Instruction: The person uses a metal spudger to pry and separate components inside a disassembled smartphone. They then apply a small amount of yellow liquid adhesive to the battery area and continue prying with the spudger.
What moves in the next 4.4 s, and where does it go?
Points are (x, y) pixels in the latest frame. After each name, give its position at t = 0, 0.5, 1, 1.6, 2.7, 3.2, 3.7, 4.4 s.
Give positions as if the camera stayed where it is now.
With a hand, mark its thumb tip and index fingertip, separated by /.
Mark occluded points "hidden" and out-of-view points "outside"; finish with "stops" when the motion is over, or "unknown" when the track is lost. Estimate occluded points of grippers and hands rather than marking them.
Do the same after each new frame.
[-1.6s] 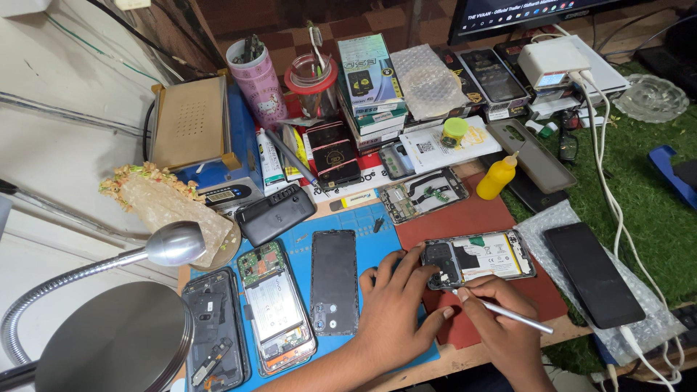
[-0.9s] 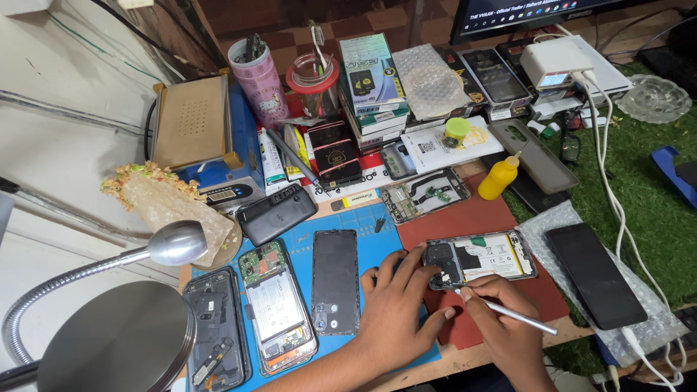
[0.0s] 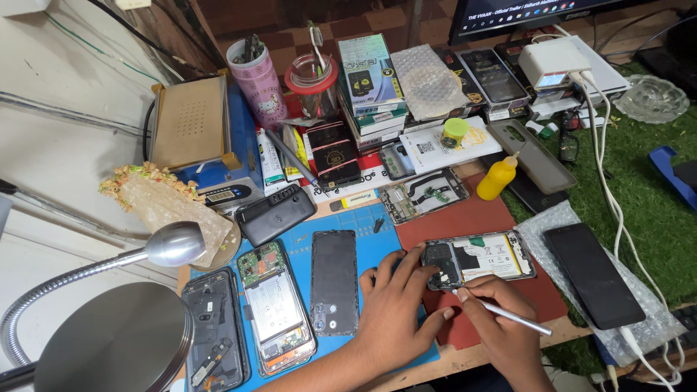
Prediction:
silver metal spudger: (503, 313) (502, 312) (502, 311) (502, 311) (501, 310) (498, 311) (502, 307) (534, 310)
left hand: (448, 317)/(430, 270) (447, 316)/(430, 269) (446, 317)/(431, 269) (446, 316)/(430, 268) (446, 316)/(429, 267) (445, 316)/(430, 267) (441, 306)/(438, 276) (455, 387)/(453, 381)
right hand: (463, 296)/(467, 296) (462, 295)/(466, 295) (463, 293)/(467, 295) (463, 293)/(464, 294) (462, 292)/(465, 293) (461, 294)/(464, 297) (470, 295)/(471, 299) (504, 295)/(508, 297)

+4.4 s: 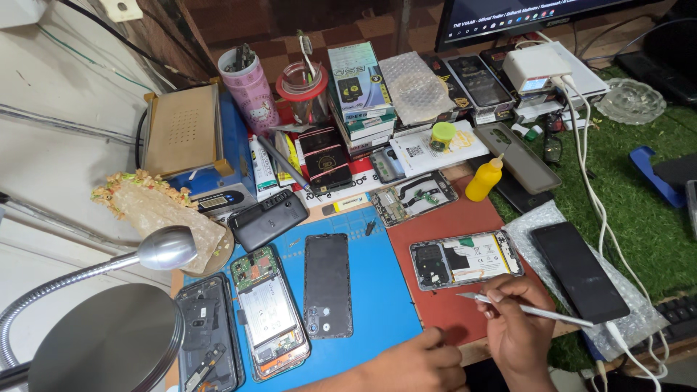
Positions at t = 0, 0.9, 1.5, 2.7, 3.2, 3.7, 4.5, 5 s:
silver metal spudger: (525, 309) (494, 307) (493, 307) (504, 293) (491, 289) (490, 289) (495, 293) (494, 294)
left hand: (450, 387)/(448, 381) outside (444, 391)/(443, 387) (435, 307)/(404, 267) (432, 305)/(401, 242) (427, 298)/(407, 243) stops
right hand: (496, 295)/(500, 296) (457, 291)/(463, 293) (458, 291)/(465, 294) (468, 289)/(466, 287) (456, 287)/(459, 286) (454, 286)/(456, 287) (457, 289)/(460, 290) (456, 291)/(457, 290)

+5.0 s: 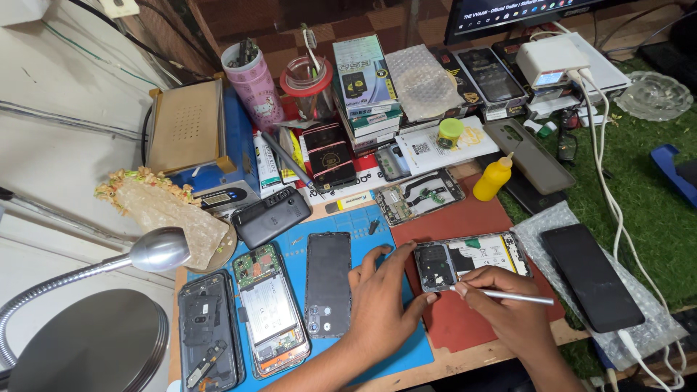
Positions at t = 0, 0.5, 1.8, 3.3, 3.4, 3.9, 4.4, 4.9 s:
silver metal spudger: (502, 295) (502, 298) (473, 264) (488, 246) stops
right hand: (463, 291)/(464, 289) (463, 292)/(465, 292) (443, 277)/(453, 271) (449, 256)/(457, 266) stops

